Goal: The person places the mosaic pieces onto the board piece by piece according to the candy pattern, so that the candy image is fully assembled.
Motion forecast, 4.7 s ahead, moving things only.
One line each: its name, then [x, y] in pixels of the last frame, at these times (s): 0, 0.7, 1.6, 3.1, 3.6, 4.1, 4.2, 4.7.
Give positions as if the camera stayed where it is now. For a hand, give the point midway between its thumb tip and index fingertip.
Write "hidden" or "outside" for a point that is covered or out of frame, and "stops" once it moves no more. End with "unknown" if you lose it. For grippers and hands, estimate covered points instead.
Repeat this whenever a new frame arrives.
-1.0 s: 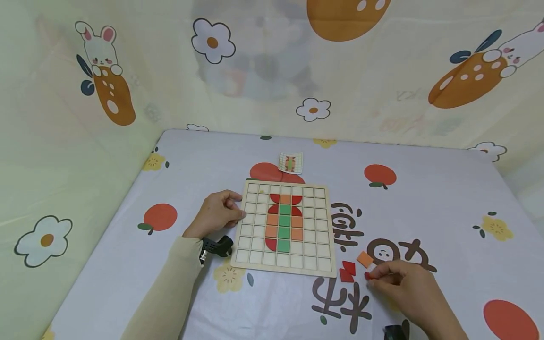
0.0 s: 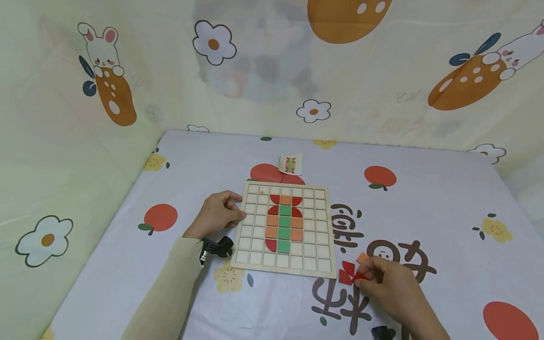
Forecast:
red quarter-circle tile: [360, 278] [327, 257] [298, 246] stops
right hand: [363, 275] [335, 252] [309, 240] [349, 250] [353, 265] [357, 269] [357, 268] [355, 265]

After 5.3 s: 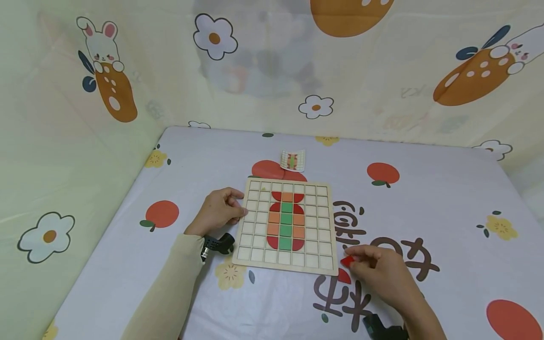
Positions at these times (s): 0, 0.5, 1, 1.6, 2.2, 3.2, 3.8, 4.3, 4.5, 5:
red quarter-circle tile: [347, 261] [346, 263] [344, 260] [317, 255] [303, 256] [297, 255] [297, 260] stops
right hand: [355, 257] [354, 258] [347, 254] [326, 251] [311, 246] [304, 251] [318, 247] [368, 253] [370, 256] [364, 251]

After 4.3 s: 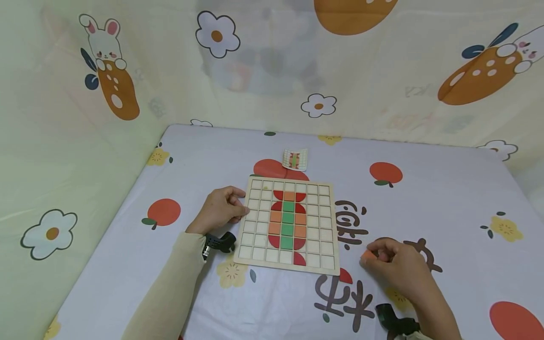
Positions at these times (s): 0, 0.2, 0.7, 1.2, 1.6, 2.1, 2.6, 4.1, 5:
orange square tile: [367, 257] [368, 258] [361, 255] [357, 251] [352, 248] [318, 252] [294, 256] [287, 256] [286, 256]
right hand: [370, 253] [372, 256] [366, 251] [363, 250] [357, 248] [326, 252] [303, 257] [295, 256] [349, 266]

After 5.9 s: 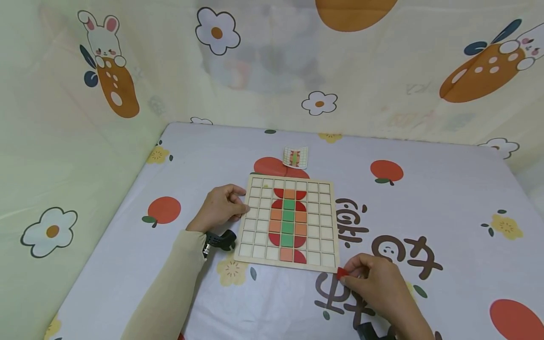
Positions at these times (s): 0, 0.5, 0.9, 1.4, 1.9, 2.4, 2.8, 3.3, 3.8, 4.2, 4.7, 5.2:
red quarter-circle tile: [342, 273] [328, 272] [327, 270] [293, 278] [291, 286] [297, 285] [300, 287] [301, 280] [288, 276] [281, 260] [276, 251] [273, 252]
right hand: [350, 273] [341, 272] [340, 270] [322, 271] [298, 283] [300, 283] [306, 288] [300, 281] [294, 272] [292, 254] [286, 244] [283, 245]

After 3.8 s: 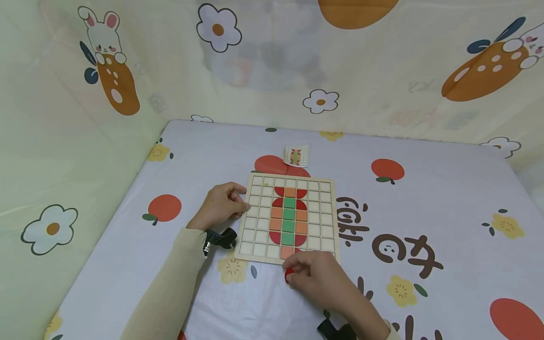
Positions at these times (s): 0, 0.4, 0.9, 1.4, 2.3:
red quarter-circle tile: [289, 275] [281, 259] [277, 249] [273, 251] [272, 253]
right hand: [294, 270] [293, 253] [286, 243] [284, 244] [286, 249]

